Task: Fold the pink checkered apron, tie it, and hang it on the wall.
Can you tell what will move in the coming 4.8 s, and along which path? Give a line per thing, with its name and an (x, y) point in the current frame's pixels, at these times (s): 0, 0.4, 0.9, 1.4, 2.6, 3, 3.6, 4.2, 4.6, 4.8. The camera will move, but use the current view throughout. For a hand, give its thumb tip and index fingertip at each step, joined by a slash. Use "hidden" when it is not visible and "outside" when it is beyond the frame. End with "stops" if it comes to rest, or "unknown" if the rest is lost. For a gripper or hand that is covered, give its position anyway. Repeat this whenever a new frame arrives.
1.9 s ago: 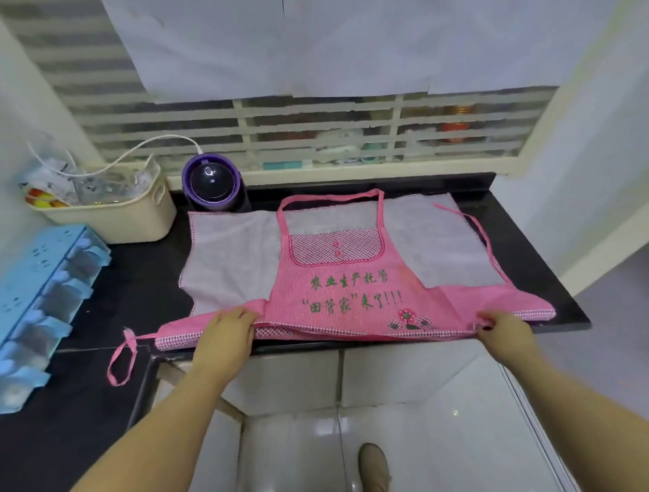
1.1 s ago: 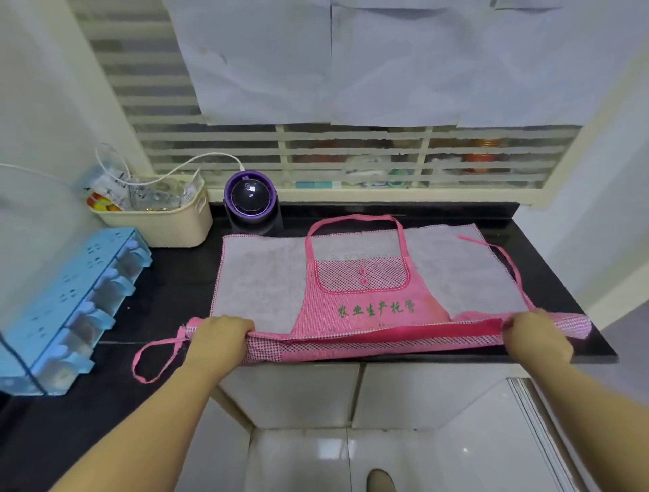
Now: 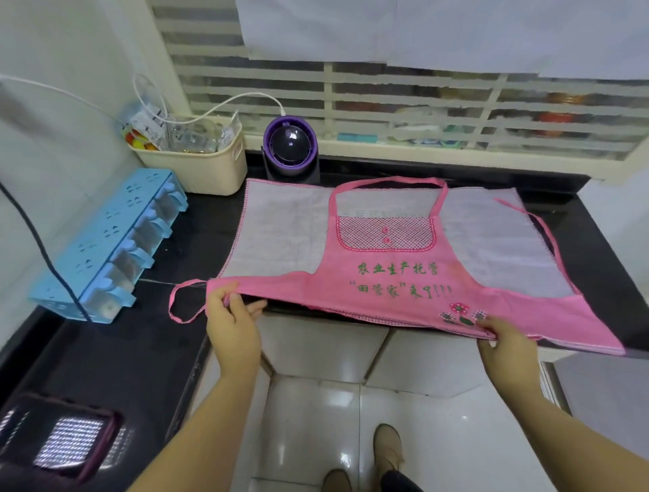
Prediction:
pink checkered apron: (390, 259) (387, 260) (404, 231) (397, 216) (395, 212) (401, 215) (407, 215) (391, 211) (401, 195) (400, 195)
left hand: (230, 294)/(238, 284) (208, 261)/(217, 256) (241, 191)/(241, 203) (291, 205)/(283, 194) (366, 221)/(368, 208) (386, 228)/(378, 218) (385, 233)/(387, 218) (424, 217)/(416, 210) stops
right hand: (484, 344)/(477, 325) (548, 327)/(539, 325) (539, 233)/(543, 233) (480, 209)/(486, 214) (461, 202)/(468, 204) (471, 205)/(473, 207) (499, 218)/(509, 210) (564, 227)/(557, 228) (589, 177)/(581, 172) (550, 196)/(541, 195)

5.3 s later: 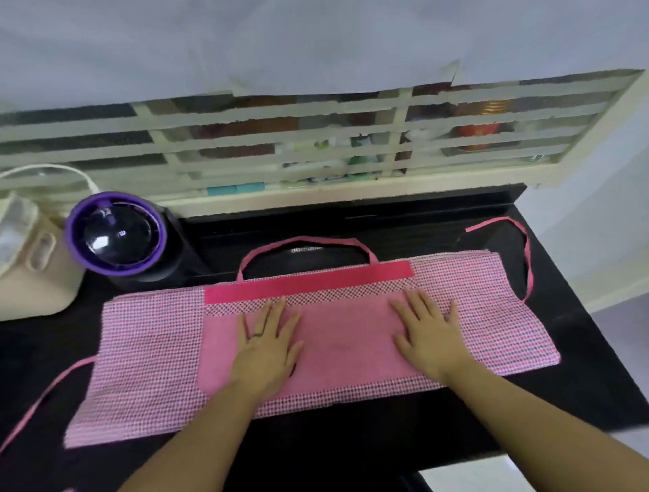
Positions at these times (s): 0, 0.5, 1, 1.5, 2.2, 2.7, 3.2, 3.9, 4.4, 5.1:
pink checkered apron: (314, 340) (314, 340) (305, 373) (300, 378) (282, 382) (264, 401) (279, 378) (279, 367) (287, 365) (307, 357)
left hand: (306, 339)/(298, 304) (150, 402)/(156, 378) (63, 376)/(12, 352) (123, 405)/(119, 360) (210, 461)/(212, 394) (168, 403)/(178, 408) (183, 368)/(192, 359) (152, 356)/(148, 332) (228, 370)/(228, 325) (254, 393)/(253, 355)
right hand: (392, 329)/(394, 292) (297, 358)/(309, 348) (236, 428)/(254, 355) (177, 472)/(207, 381) (356, 401)/(319, 365) (358, 371)/(364, 376) (324, 351)/(343, 353) (327, 324)/(337, 329) (346, 318)/(359, 329) (397, 300)/(402, 309)

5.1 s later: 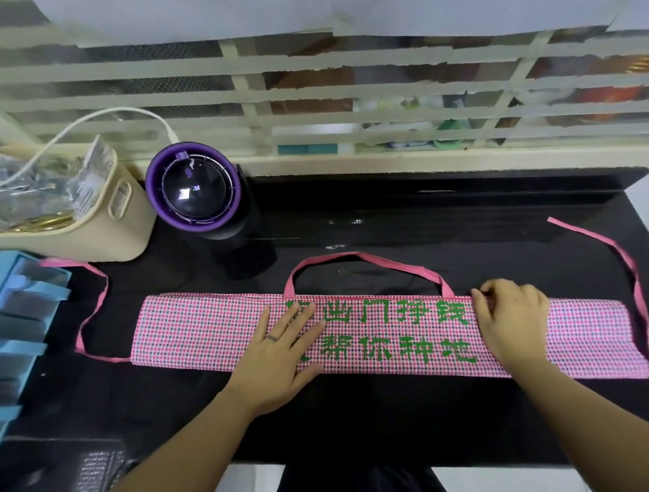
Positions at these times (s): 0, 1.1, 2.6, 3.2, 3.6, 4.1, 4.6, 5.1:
pink checkered apron: (380, 335) (368, 348) (336, 343) (327, 341) (331, 339) (376, 356) (469, 185) hidden
left hand: (320, 361)/(318, 323) (261, 332)/(243, 349) (311, 354)/(308, 324) (301, 359)/(300, 307) (295, 361)/(299, 322) (345, 349)/(349, 351) (414, 58)/(396, 91) unknown
right hand: (478, 288)/(483, 298) (409, 330)/(427, 343) (436, 335)/(455, 343) (491, 332)/(516, 343) (385, 374)/(369, 324) (425, 303)/(413, 308) (508, 198)/(467, 182) unknown

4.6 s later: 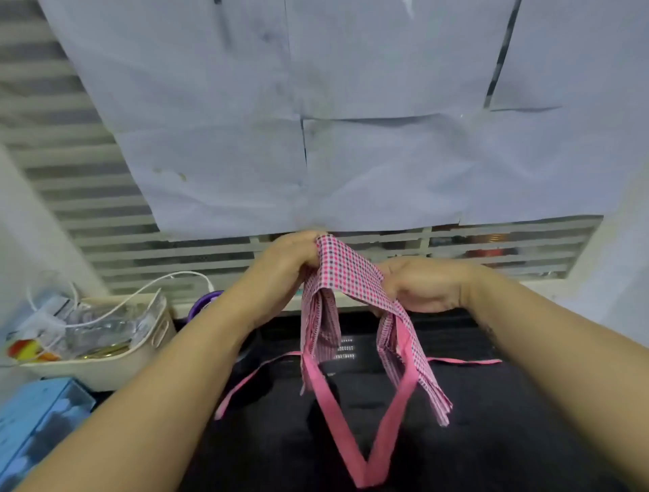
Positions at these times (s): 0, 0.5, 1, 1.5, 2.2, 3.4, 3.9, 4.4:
pink checkered apron: (355, 304) (299, 209) (280, 206) (242, 188) (216, 178) (261, 208) (293, 211) (297, 214)
left hand: (326, 268)/(329, 272) (275, 105)/(294, 95) (226, 20)/outside outside outside outside (295, 142)/(285, 143) (293, 182)/(307, 183)
right hand: (390, 311)/(366, 304) (348, 139)/(315, 80) (227, 83)/(216, 18) (235, 116)/(217, 112) (217, 183)/(211, 194) (217, 112)/(211, 110) (292, 99)/(287, 102) (316, 117)/(318, 125)

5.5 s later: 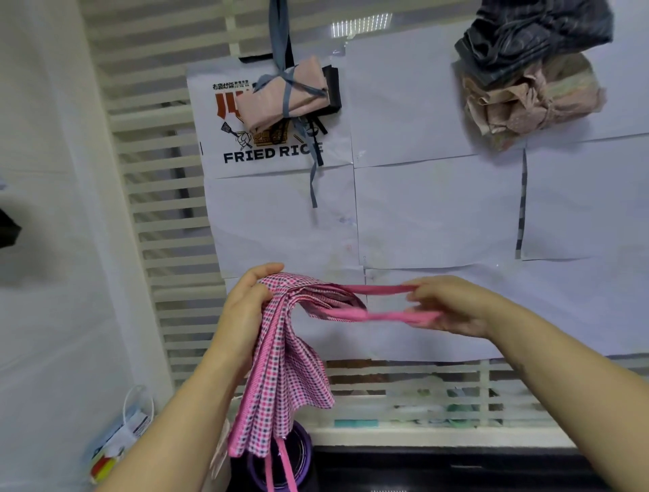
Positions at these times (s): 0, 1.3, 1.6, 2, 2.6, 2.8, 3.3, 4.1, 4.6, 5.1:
pink checkered apron: (286, 350) (313, 359) (325, 354) (329, 362) (343, 350) (354, 346) (345, 357) (372, 326) stops
left hand: (272, 290)/(287, 268) (317, 279)/(334, 262) (317, 268)/(321, 263) (333, 286)/(318, 273) (351, 309)/(330, 297) (358, 344)/(363, 352) (348, 340)/(357, 354) (323, 301)/(335, 305) (325, 291)/(331, 290) (364, 297)/(390, 295)
right hand: (406, 297)/(393, 293) (342, 304)/(331, 281) (332, 317)/(330, 323) (329, 305)/(324, 329) (347, 296)/(334, 317) (363, 294)/(351, 307) (345, 372)/(342, 331) (372, 328)/(360, 321) (373, 322)/(371, 324) (376, 337)/(372, 330)

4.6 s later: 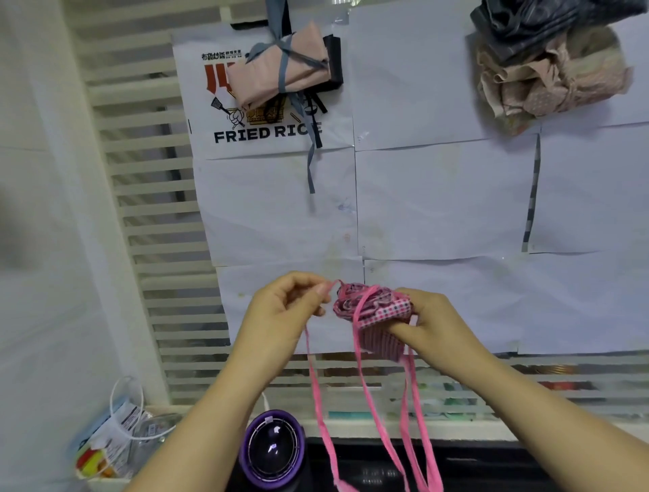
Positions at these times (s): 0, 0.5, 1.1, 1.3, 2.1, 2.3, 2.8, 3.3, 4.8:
pink checkered apron: (373, 317) (375, 319) (366, 310) (367, 315) (366, 320) (366, 323) (356, 325) (345, 321) (330, 331)
left hand: (323, 285)/(329, 284) (365, 293)/(393, 290) (361, 305)/(347, 274) (352, 293)/(356, 291) (335, 298)/(345, 302) (336, 299)/(355, 297) (350, 316)/(366, 294) (334, 330)/(355, 304) (320, 291)/(330, 284)
right hand: (373, 318)/(371, 320) (376, 333)/(371, 326) (364, 315)/(364, 316) (361, 323)/(358, 315) (360, 310)/(357, 294) (364, 311)/(359, 299) (371, 333)/(351, 312) (359, 314)/(357, 317) (360, 287)/(348, 312)

